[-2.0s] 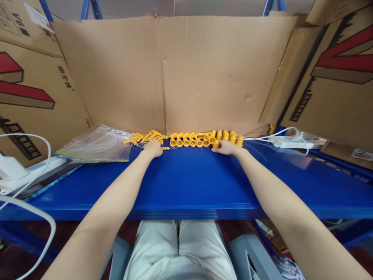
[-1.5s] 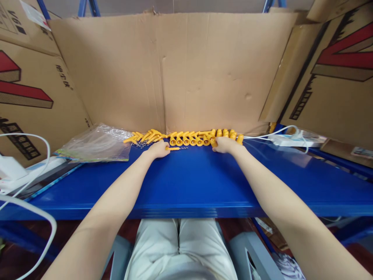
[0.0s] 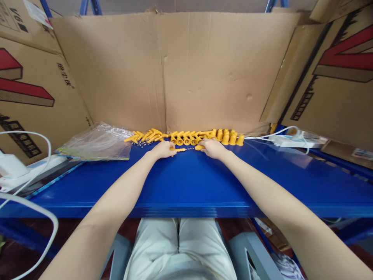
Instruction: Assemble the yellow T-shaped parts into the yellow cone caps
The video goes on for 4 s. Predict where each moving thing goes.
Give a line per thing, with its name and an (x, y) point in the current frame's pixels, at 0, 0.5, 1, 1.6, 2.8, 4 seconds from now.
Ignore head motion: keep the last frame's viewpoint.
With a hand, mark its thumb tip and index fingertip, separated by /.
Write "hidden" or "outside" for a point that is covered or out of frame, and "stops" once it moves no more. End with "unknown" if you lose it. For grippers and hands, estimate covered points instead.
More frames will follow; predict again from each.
yellow cone cap: (199, 148) (195, 144) (194, 143) stops
left hand: (174, 152)/(175, 152) (179, 150)/(179, 144) (177, 148)/(177, 143) (177, 147)/(176, 142) (178, 146)/(177, 140) (181, 147)/(175, 141)
right hand: (202, 150)/(198, 147) (195, 147)/(192, 144) (194, 146)/(189, 141) (196, 142)/(198, 144) (195, 134)/(200, 147) (195, 139)/(194, 146)

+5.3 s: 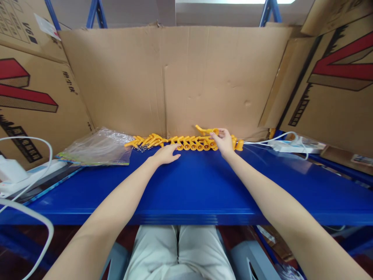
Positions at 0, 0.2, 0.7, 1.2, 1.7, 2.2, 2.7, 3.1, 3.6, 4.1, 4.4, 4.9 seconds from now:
yellow cone cap: (214, 132) (209, 137) (206, 141) stops
yellow T-shaped corkscrew part: (130, 144) (130, 144) (130, 144) (130, 144) (130, 144) (130, 144) (130, 144) (130, 144) (130, 144) (130, 144) (135, 140) (137, 139)
left hand: (179, 155)/(181, 145) (179, 155)/(181, 146) (180, 156)/(182, 147) (180, 156)/(182, 148) (179, 156)/(181, 148) (179, 156)/(182, 148) (180, 156)/(181, 152) (167, 146)/(168, 144) (145, 148)/(141, 146) (143, 148)/(140, 145) (140, 142)/(138, 140) (147, 143)/(146, 141)
right hand: (210, 132)/(214, 131) (207, 141)/(207, 135) (208, 146)/(205, 136) (224, 139)/(222, 129) (223, 147)/(218, 137) (227, 145)/(223, 140) (222, 151)/(221, 149) (220, 151)/(219, 149) stops

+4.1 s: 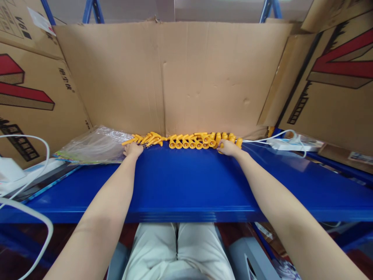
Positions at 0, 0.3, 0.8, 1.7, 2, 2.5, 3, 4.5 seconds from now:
yellow T-shaped corkscrew part: (128, 142) (133, 138) (135, 137) (137, 137) (137, 132) (170, 145) (175, 154) (178, 151)
yellow cone cap: (221, 145) (221, 145) (222, 145) (221, 145) (221, 145) (220, 145) (218, 145) (200, 147)
left hand: (142, 147)/(139, 144) (139, 140)/(137, 138) (145, 141)/(145, 140) (147, 142)/(145, 140) (139, 134)/(139, 130) (170, 149)/(173, 149) (175, 153)/(174, 150) (173, 153)/(173, 150)
right hand: (217, 149)/(216, 146) (218, 149)/(216, 146) (217, 149)/(217, 147) (217, 149)/(217, 147) (217, 149)/(217, 147) (216, 149)/(217, 148) (215, 150)/(217, 148) (201, 149)/(196, 146)

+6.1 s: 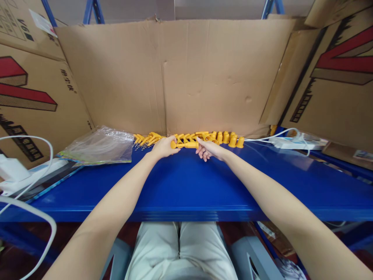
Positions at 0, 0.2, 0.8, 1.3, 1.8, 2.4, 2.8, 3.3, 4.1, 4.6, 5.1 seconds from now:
yellow T-shaped corkscrew part: (178, 145) (177, 145) (178, 145) (181, 141) (193, 128) (195, 135) (194, 135) (193, 135) hidden hidden hidden
yellow cone cap: (192, 145) (191, 145) (191, 145) (196, 139) (202, 129) (198, 138) stops
yellow cone cap: hidden hidden hidden hidden hidden hidden hidden hidden hidden (216, 135) (224, 130)
left hand: (179, 150)/(176, 144) (179, 149)/(175, 144) (181, 149)/(176, 144) (184, 149)/(179, 128) (178, 148)/(180, 140) (178, 149)/(181, 145) (178, 150)/(180, 147) (178, 150)/(180, 148) (178, 152)/(180, 152) stops
right hand: (196, 138)/(196, 152) (192, 147)/(191, 144) (193, 145)/(193, 147) (200, 137)/(199, 136) (200, 133)/(200, 127) (196, 145)/(195, 139) (197, 144)/(195, 138) (194, 142)/(194, 136) (212, 135)/(212, 132) (213, 137)/(213, 135) (219, 130)/(223, 130)

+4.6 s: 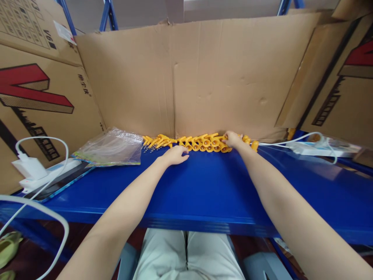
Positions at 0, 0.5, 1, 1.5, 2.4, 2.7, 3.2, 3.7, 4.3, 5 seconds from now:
yellow T-shaped corkscrew part: hidden hidden (155, 143) (154, 143) (176, 152) (181, 147) (179, 154) (184, 155) (188, 150) (188, 150)
yellow cone cap: (226, 138) (236, 134) (236, 157) (217, 156) (216, 153) (215, 154) (212, 153) (208, 154) (205, 150) (204, 150)
left hand: (187, 156)/(188, 156) (186, 155)/(187, 155) (163, 151)/(164, 145) (161, 150)/(161, 148) (180, 143)/(180, 141) (182, 150)/(183, 150) (173, 155)/(176, 151) (177, 158)/(181, 155) (184, 154)/(187, 150) (185, 154)/(186, 150)
right hand: (223, 140)/(224, 138) (231, 133)/(235, 133) (222, 152)/(230, 152) (214, 154)/(217, 151) (214, 158)/(217, 155) (215, 158)/(217, 155) (215, 157)/(213, 153) (211, 157)/(209, 152) (205, 153)/(205, 148) (206, 152)/(209, 147)

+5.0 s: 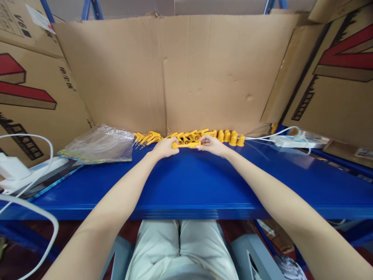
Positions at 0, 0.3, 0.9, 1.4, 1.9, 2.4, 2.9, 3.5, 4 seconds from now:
right hand: (196, 147)/(199, 142) (196, 141)/(200, 145) (197, 145)/(199, 144) (198, 135)/(201, 147) (196, 138)/(201, 147) (197, 134)/(200, 147) (195, 140)/(195, 142) (195, 145)/(193, 141) (195, 141)/(195, 146)

